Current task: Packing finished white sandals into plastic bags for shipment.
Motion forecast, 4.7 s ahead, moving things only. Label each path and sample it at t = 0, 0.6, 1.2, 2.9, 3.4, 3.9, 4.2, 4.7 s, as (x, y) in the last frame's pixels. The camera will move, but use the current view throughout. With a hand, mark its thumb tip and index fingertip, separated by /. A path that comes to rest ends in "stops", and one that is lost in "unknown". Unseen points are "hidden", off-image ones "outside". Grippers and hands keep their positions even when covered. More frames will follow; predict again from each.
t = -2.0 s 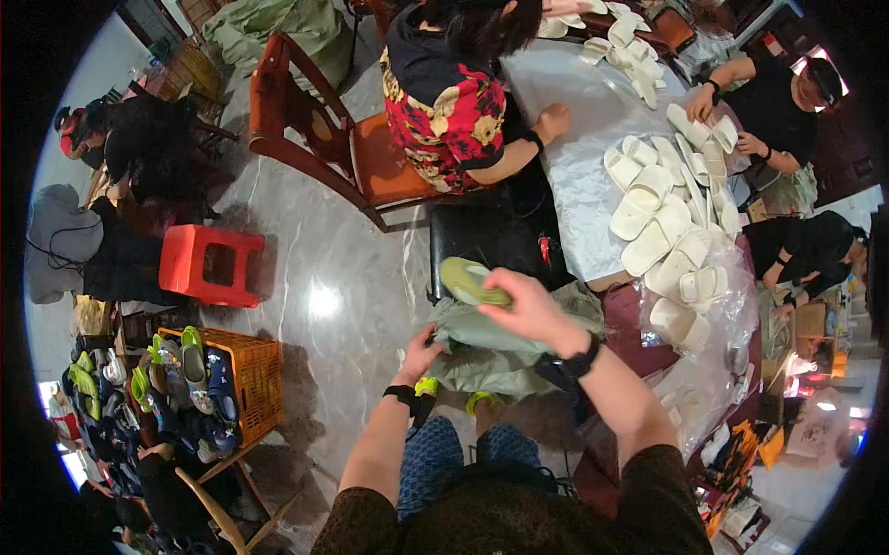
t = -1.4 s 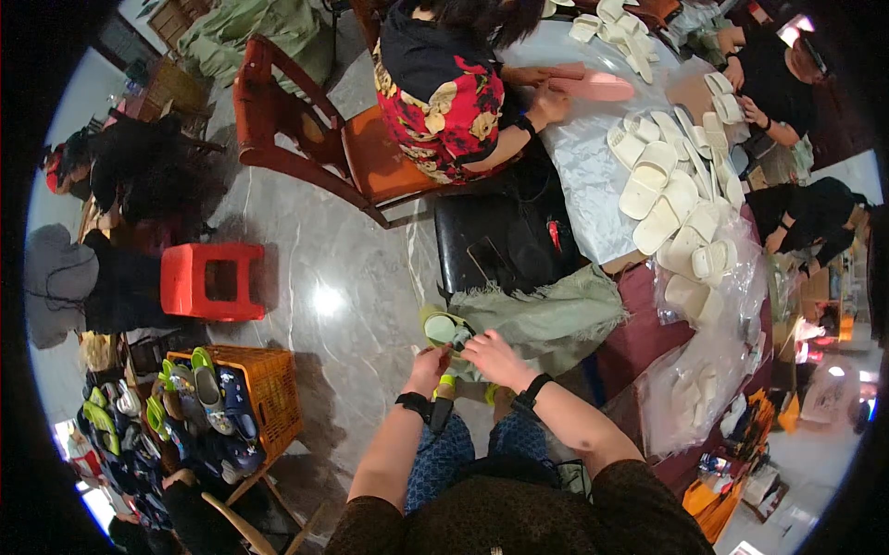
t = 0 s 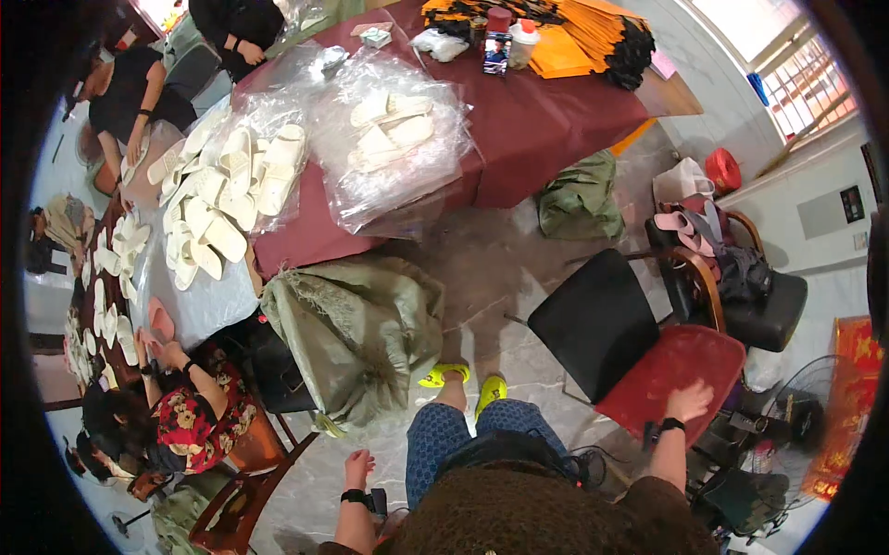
red-backed chair with black seat: (632, 354) (630, 354) (594, 321) (561, 256) hidden hidden hidden hidden
left hand: (366, 450)/(368, 451) (431, 426)/(424, 420) (436, 407)/(427, 399) (388, 336)/(393, 342) (478, 325)/(473, 338) (474, 315)/(472, 323) (441, 305)/(442, 308) (396, 283)/(393, 290)
right hand: (680, 391)/(700, 380) (688, 411)/(687, 406) (653, 378)/(655, 364) (552, 218)/(559, 218) unknown

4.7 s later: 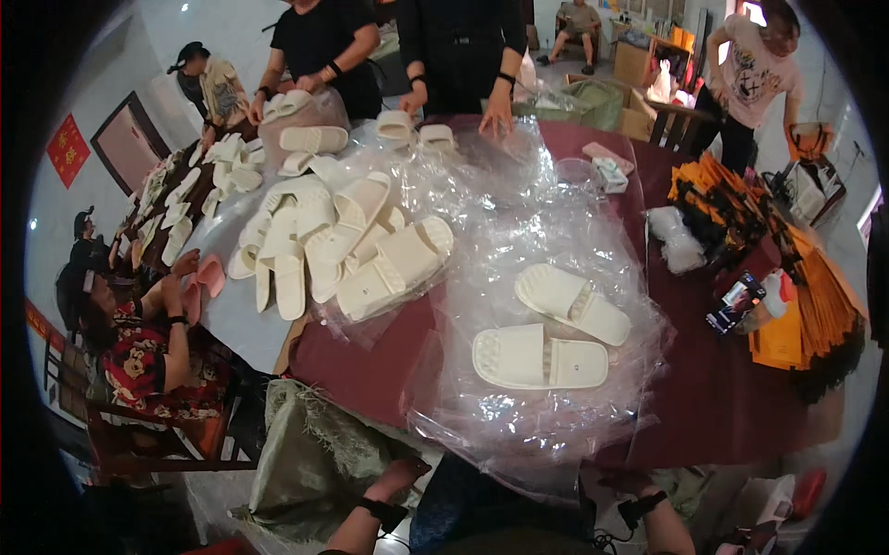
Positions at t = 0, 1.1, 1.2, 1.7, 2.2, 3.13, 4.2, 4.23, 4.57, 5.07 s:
pair of white sandals: (556, 330) (542, 322) (542, 322) (556, 338) (607, 316) (671, 358) (582, 457) (582, 458) (597, 450) (559, 363)
clear plastic bag: hidden (528, 410) (528, 410) (528, 410) (528, 410) (548, 398) (551, 384) (551, 384) (576, 419) (571, 421)
left hand: (430, 473)/(423, 470) (482, 421)/(471, 366) (482, 421)/(471, 366) (475, 419)/(473, 370) (501, 430)/(501, 375) (520, 401)/(521, 392) (520, 389)/(524, 378) (520, 390)/(524, 379) (560, 433)/(574, 419) (570, 502)/(601, 485)
right hand: (598, 485)/(595, 473) (544, 336)/(555, 302) (541, 329)/(553, 303) (557, 332)/(566, 329) (630, 306)/(630, 308) (689, 347)/(675, 350) (596, 453)/(604, 453) (596, 452)/(605, 452) (595, 445)/(604, 442) (564, 353)/(574, 359)

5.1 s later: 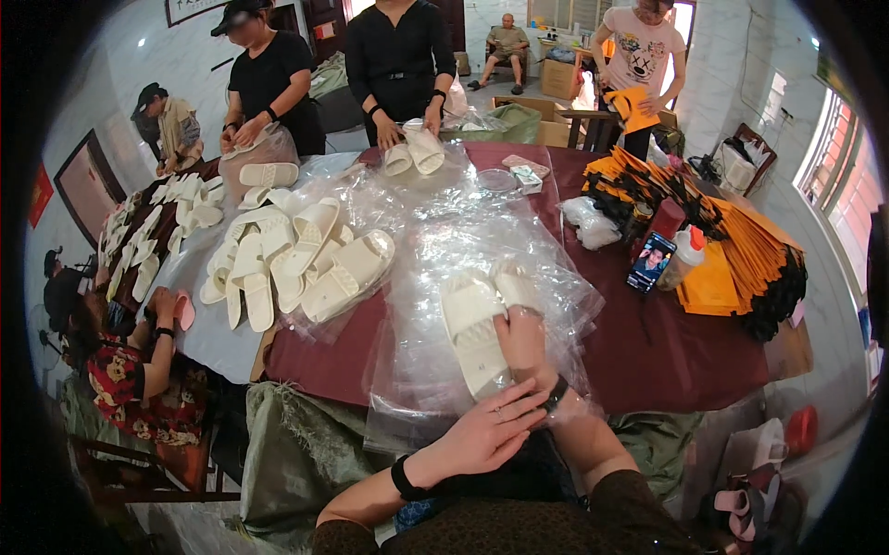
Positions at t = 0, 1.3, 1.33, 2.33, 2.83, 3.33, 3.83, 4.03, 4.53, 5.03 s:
green woven sack: (306, 455) (306, 455) (306, 455) (306, 455) (305, 460) (296, 463) (289, 461) (283, 452) (240, 415) (240, 415)
pair of white sandals: (490, 322) (454, 338) (452, 339) (340, 461) (345, 457) (351, 453) (356, 449) hidden hidden hidden
clear plastic bag: (493, 340) (458, 360) (457, 362) (341, 466) (346, 462) (350, 457) (355, 453) hidden hidden hidden
left hand: (523, 432)/(545, 411) (465, 363)/(480, 362) (464, 365)/(479, 364) (356, 491)/(350, 489) (343, 466)/(340, 463) (367, 447)/(344, 438) (426, 418)/(423, 416) (409, 414)/(393, 412) (333, 375)/(324, 363) (300, 268)/(302, 275)
right hand: (497, 319)/(508, 325) (501, 369)/(491, 364) (501, 368)/(492, 364) (509, 358)/(517, 328) (509, 358)/(517, 327) (507, 357)/(513, 328) (510, 356)/(517, 327) (508, 356)/(516, 328) (506, 358)/(518, 330) (503, 366)/(516, 335)

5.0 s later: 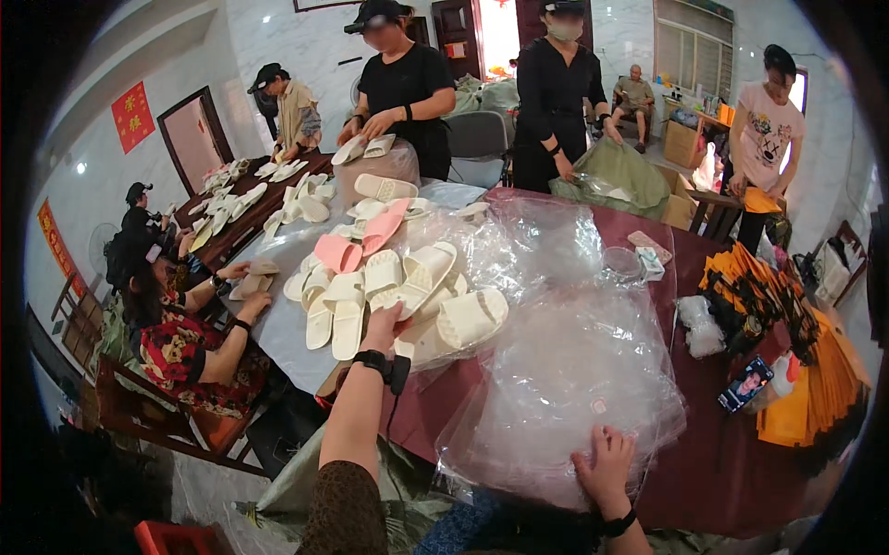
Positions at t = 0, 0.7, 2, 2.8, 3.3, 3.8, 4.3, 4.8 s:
pair of white sandals: (421, 282) (503, 295) (593, 427) (597, 418) stops
pair of white sandals: (458, 326) (458, 326) (442, 314) (452, 330) (356, 310) (365, 328) stops
stack of clear plastic bags: (479, 264) (479, 264) (479, 264) (479, 264) (479, 264) (454, 287) (454, 270) (457, 262)
left hand: (398, 300)/(398, 305) (456, 357)/(461, 336) (440, 356)/(426, 337) (447, 321)/(435, 321) (349, 305)/(347, 308) (358, 320)/(353, 324) stops
right hand: (576, 457)/(599, 430) (577, 453)/(599, 429) (581, 442)/(605, 419) (477, 375)/(481, 358) (460, 373)/(469, 388) (447, 319)/(449, 328) (449, 306)/(452, 304) (439, 298)/(452, 307)

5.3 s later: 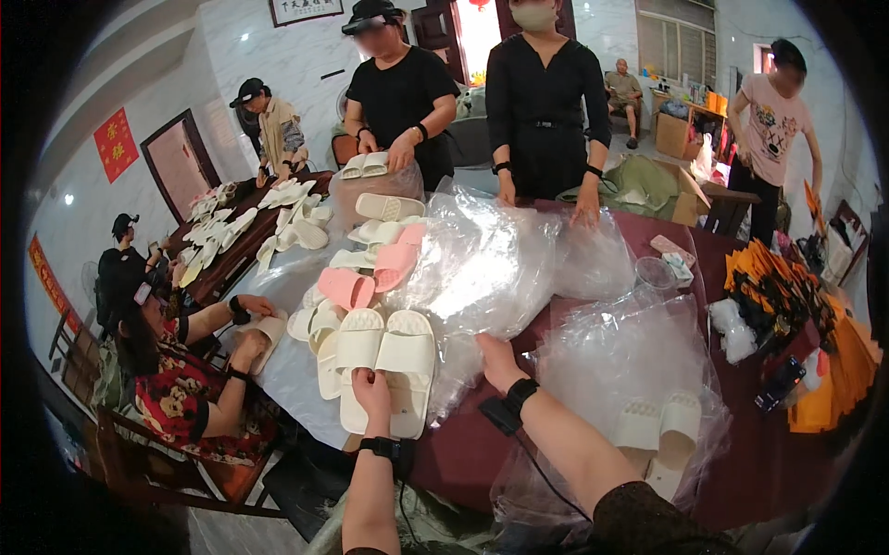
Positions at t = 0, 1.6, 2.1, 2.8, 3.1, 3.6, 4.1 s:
pair of white sandals: (386, 369) hidden hidden (473, 510) (431, 478) (635, 413) (630, 432)
stack of clear plastic bags: (479, 277) (797, 485) (689, 487) (697, 475) (693, 464) (699, 483) (699, 483)
left hand: (378, 370)/(375, 375) (635, 452)/(634, 432) (572, 476)/(571, 459) (449, 489)/(447, 480) (406, 478)/(393, 467) (639, 392)/(629, 380) (582, 475)/(576, 439)
right hand: (476, 340)/(475, 336) (739, 402)/(732, 396) (672, 405)/(661, 403) (664, 417)/(657, 416) (653, 426)/(665, 395) (666, 415)/(689, 392) (618, 436)/(634, 425)

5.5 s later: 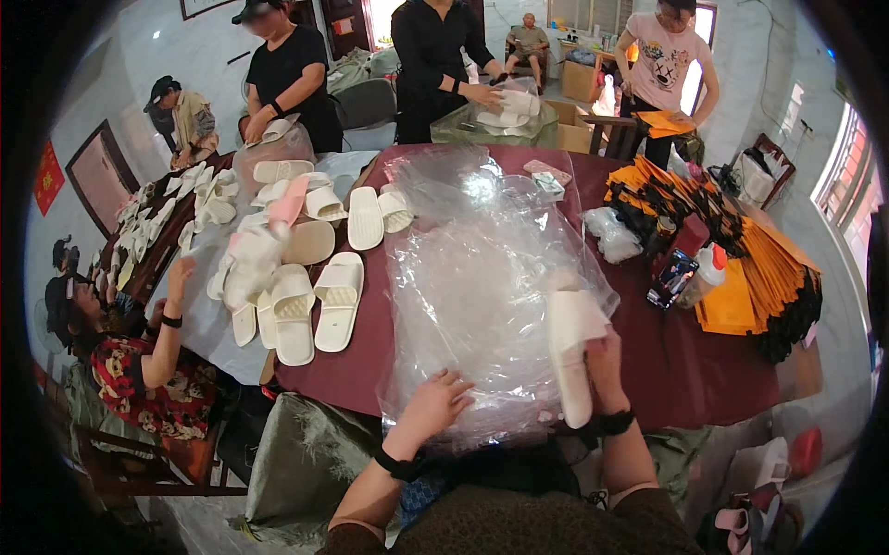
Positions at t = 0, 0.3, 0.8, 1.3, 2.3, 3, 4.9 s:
pair of white sandals: (574, 347) (607, 399) (537, 407) (551, 392) (543, 393) (534, 411) (445, 333)
clear plastic bag: (475, 340) (487, 334) (488, 329) (483, 326) (476, 325) (486, 330) (458, 350)
left hand: (470, 401)/(469, 383) (476, 360)/(474, 365) (490, 367)/(488, 360) (506, 381)/(521, 363) (473, 358)/(484, 347) (507, 385)/(520, 366) (460, 375)/(471, 374)
right hand: (587, 330)/(578, 319) (599, 383)/(595, 363) (548, 406)/(559, 402) (553, 399)/(563, 392) (536, 409)/(546, 401) (520, 413)/(528, 401) (505, 414)/(494, 401)

